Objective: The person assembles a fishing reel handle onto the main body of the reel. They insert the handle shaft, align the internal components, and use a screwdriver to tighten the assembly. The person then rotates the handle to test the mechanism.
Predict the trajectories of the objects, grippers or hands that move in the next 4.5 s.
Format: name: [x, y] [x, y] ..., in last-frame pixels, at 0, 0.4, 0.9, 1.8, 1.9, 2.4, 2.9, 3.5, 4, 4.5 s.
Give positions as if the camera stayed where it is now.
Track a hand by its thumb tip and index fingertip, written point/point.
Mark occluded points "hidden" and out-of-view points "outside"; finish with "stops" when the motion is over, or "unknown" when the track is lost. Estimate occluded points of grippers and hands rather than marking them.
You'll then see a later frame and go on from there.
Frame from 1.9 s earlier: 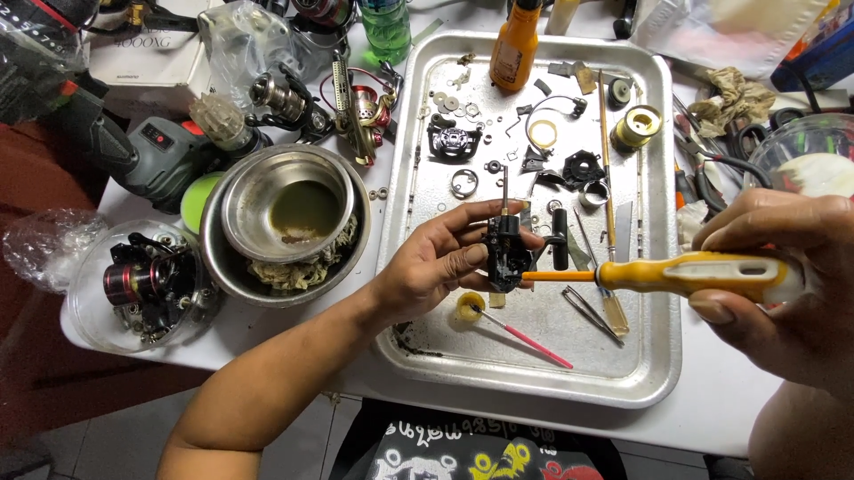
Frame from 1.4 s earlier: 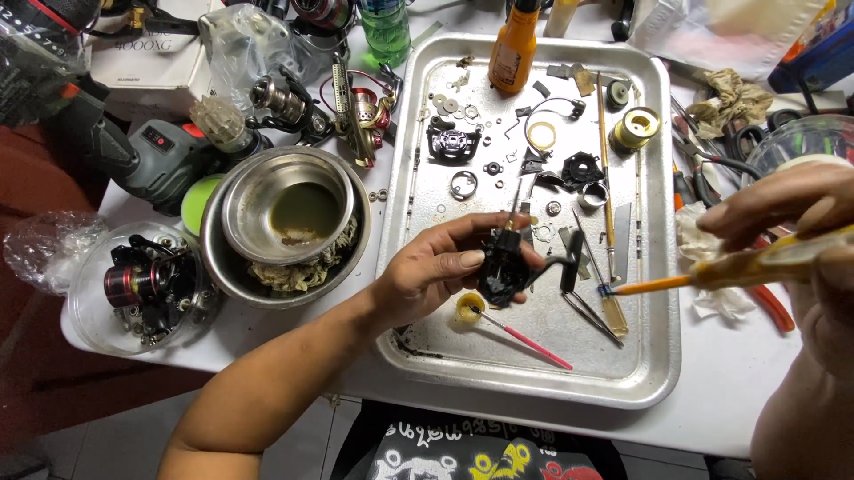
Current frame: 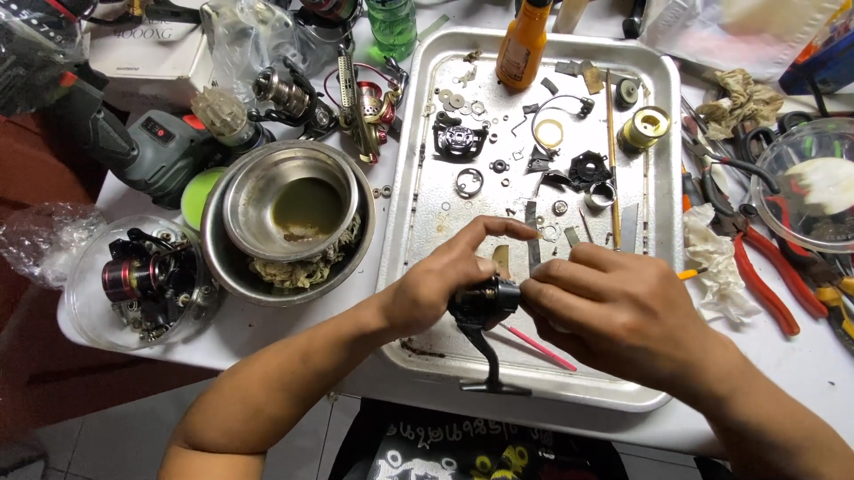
black fishing reel body: [483, 305] [478, 291] [484, 304] [481, 315] [484, 313] [505, 262] [514, 256] [516, 258] [517, 258] [513, 252]
yellow and white screwdriver: [686, 275] [679, 267] [690, 270] [686, 261] [696, 260] [741, 276] [655, 281] [659, 292] [654, 303] [643, 296]
left hand: [495, 262]/[532, 240] [488, 251]/[527, 238] [508, 275]/[520, 261] [511, 293]/[519, 280] [512, 286]/[528, 272] [486, 230]/[522, 219] [490, 242]/[510, 218] [492, 245]/[510, 222] [499, 253]/[512, 227] [497, 245]/[508, 219]
right hand: [529, 300]/[527, 294] [525, 287]/[521, 284] [528, 296]/[526, 284] [529, 303]/[524, 288] [528, 311]/[531, 280] outside/[800, 240] [742, 273]/[716, 249] [732, 291]/[711, 265] [685, 337]/[694, 243] [657, 320]/[683, 252]

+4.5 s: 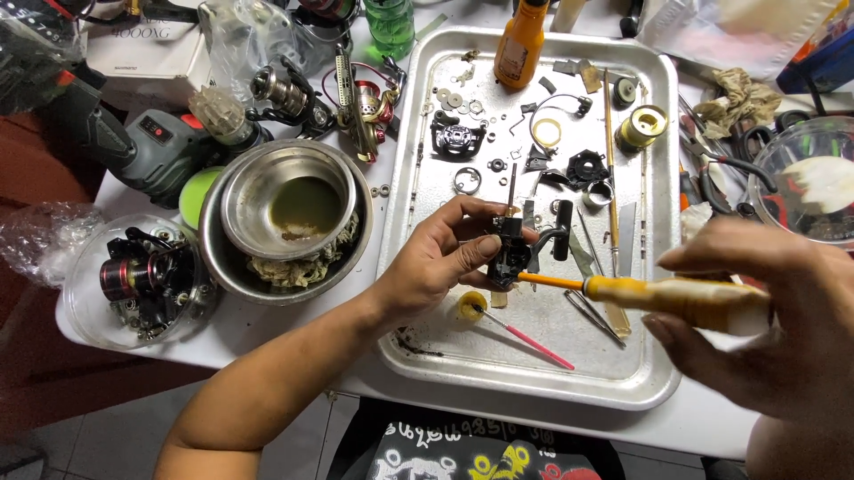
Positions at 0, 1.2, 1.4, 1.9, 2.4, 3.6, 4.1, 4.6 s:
black fishing reel body: [511, 251] [503, 265] [492, 286] [485, 305] stops
yellow and white screwdriver: [640, 295] [670, 278] [769, 258] [680, 252] [667, 255] stops
left hand: [495, 243]/[506, 218] [493, 245]/[512, 229] [493, 262]/[528, 245] [501, 277]/[519, 264] [517, 293]/[514, 286] [513, 277]/[512, 275] stops
right hand: [654, 318]/[680, 251] [725, 304]/[728, 240] [743, 271]/[760, 233] [530, 294]/[527, 291] [529, 296]/[533, 295] [528, 295]/[525, 289] stops

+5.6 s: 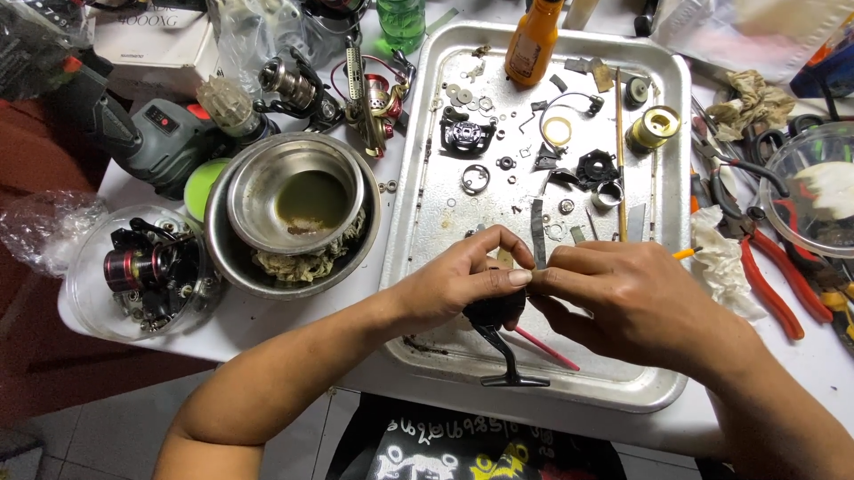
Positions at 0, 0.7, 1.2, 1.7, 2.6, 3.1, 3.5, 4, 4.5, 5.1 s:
black fishing reel body: [494, 308] [492, 289] [507, 264] [502, 259] stops
yellow and white screwdriver: [681, 255] [625, 265] [681, 251] [614, 286] [598, 298] [582, 307] [588, 316] stops
left hand: [526, 277]/[527, 267] [516, 258]/[519, 253] [501, 233]/[515, 227] [490, 221]/[499, 220] [496, 223]/[495, 224] [498, 220]/[492, 227] [498, 221]/[492, 229] [499, 221]/[493, 230] [498, 222]/[493, 228] [500, 227]/[500, 230]
right hand: [538, 295]/[540, 292] [608, 260]/[577, 231] [707, 238]/[725, 179] [665, 301]/[665, 263] [639, 319]/[640, 278] [616, 336]/[599, 297] [603, 329]/[603, 318] [594, 367]/[674, 343] [587, 400]/[689, 339] [615, 332]/[649, 322]

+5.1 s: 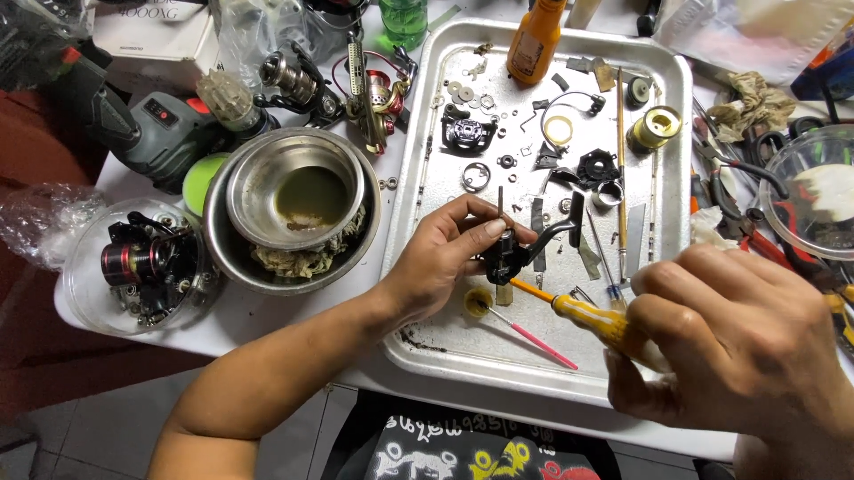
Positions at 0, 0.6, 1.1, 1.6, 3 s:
black fishing reel body: [506, 255] [500, 248] [500, 248] [500, 248] [498, 309]
yellow and white screwdriver: [591, 319] [588, 311] [588, 312] [585, 313] [710, 257]
left hand: [501, 226]/[501, 229] [490, 214]/[487, 217] [488, 212]/[486, 215] [488, 211]/[485, 214] [521, 290]/[535, 244]
right hand: [616, 332]/[650, 322] [587, 344]/[672, 340] [568, 360]/[699, 352] [589, 351]/[621, 288] [545, 299]/[551, 287]

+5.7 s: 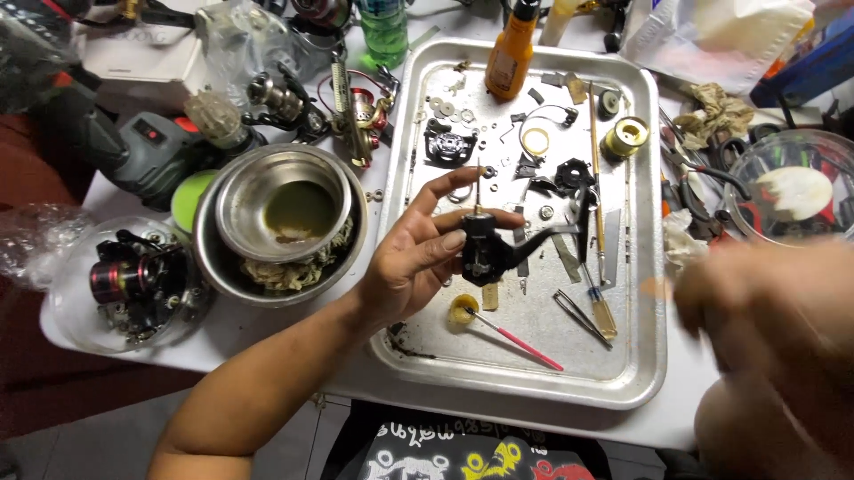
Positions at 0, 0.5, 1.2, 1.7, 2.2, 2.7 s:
yellow and white screwdriver: [662, 289] [623, 193] [629, 195] [641, 209] [631, 213] [628, 215]
left hand: [460, 237]/[479, 176] [459, 241]/[472, 169] [483, 274]/[476, 174] [484, 259]/[499, 227] [470, 250]/[491, 229] [472, 251]/[491, 224]
right hand: [719, 308]/[755, 367] [563, 198]/[587, 233] [577, 211]/[560, 212] [588, 241]/[567, 215] [594, 241]/[565, 218] [591, 245]/[562, 222]

